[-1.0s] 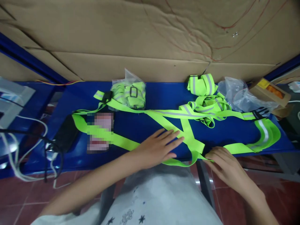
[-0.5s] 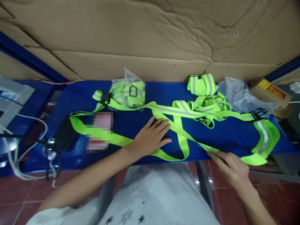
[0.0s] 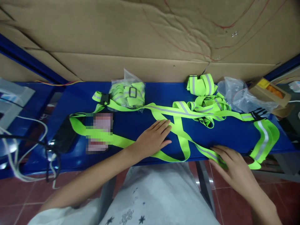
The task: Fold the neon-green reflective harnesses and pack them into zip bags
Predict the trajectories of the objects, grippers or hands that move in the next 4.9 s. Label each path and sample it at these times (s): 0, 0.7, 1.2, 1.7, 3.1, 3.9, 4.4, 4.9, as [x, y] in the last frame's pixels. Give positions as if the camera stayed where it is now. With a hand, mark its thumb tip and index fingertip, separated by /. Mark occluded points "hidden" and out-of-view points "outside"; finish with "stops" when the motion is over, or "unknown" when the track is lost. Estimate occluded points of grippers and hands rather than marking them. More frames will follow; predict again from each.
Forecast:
neon-green reflective harness with black buckle: [177, 124] [168, 120] [167, 117] [166, 118] [172, 116] [173, 117] [169, 118] [168, 120]
left hand: [171, 141]/[172, 128] [163, 128]/[158, 119] [158, 123]/[152, 115] [156, 123]/[155, 116] [176, 132]/[183, 128] [167, 125]/[171, 126] [152, 121]/[158, 117] [155, 126]/[160, 120]
right hand: [212, 161]/[212, 150] [227, 166]/[229, 157] [253, 161]/[253, 151] [247, 143]/[262, 138] [228, 150]/[223, 139] [234, 145]/[231, 135] [244, 142]/[239, 137] [250, 140]/[244, 134]

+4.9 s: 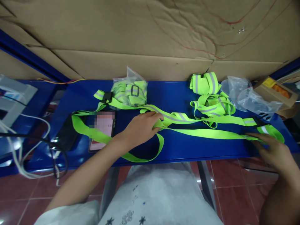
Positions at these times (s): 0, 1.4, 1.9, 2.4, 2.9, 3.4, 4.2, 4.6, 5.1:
neon-green reflective harness with black buckle: [170, 120] [169, 124] [168, 125] [166, 128] [166, 128] [165, 128] [171, 131] [173, 122] [172, 117]
left hand: [158, 126]/[162, 120] [162, 137]/[163, 129] [161, 160]/[157, 138] [108, 153]/[119, 145] [119, 81]/[130, 81] [149, 145]/[151, 134] [171, 142]/[169, 131] [179, 139]/[175, 123] [172, 154]/[184, 144]
right hand: [254, 140]/[247, 134] [226, 139]/[222, 133] [180, 143]/[175, 129] [180, 140]/[174, 134] [187, 145]/[177, 139] [179, 147]/[174, 136] [179, 129]/[174, 126] [181, 117]/[176, 111] [181, 91]/[173, 87]

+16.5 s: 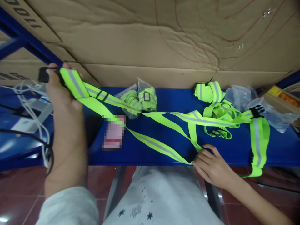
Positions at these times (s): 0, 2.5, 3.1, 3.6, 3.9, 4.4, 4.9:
neon-green reflective harness with black buckle: [180, 128] [184, 136] [182, 139] [176, 137] [178, 148] [179, 143] [180, 135]
left hand: [45, 69]/[54, 66] [144, 113]/[154, 97] [167, 126]/[175, 105] [164, 130]/[173, 109] [165, 142]/[175, 120] [168, 166]/[175, 147] [180, 124]/[180, 123]
right hand: [195, 163]/[197, 166] [244, 125]/[247, 111] [203, 131]/[196, 118] [176, 146]/[183, 124] [178, 175]/[177, 136] [193, 155]/[184, 152] [186, 116]/[178, 120]

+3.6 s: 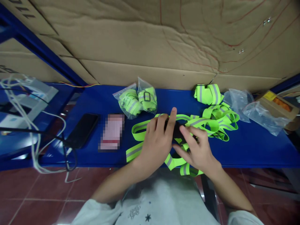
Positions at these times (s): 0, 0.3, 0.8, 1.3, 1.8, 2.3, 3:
neon-green reflective harness with black buckle: [177, 139] [181, 150] [181, 146] [182, 137] [171, 142] [171, 143] [169, 145]
left hand: [165, 132]/[175, 111] [167, 144]/[180, 122] [171, 169]/[177, 150] [183, 127]/[182, 125] [178, 124]/[176, 114] [182, 133]/[183, 127] [177, 137]/[177, 130]
right hand: [177, 148]/[186, 126] [179, 178]/[180, 138] [196, 157]/[186, 154] [189, 119]/[180, 122] [170, 118]/[171, 99] [175, 107]/[181, 116] [173, 112]/[173, 108]

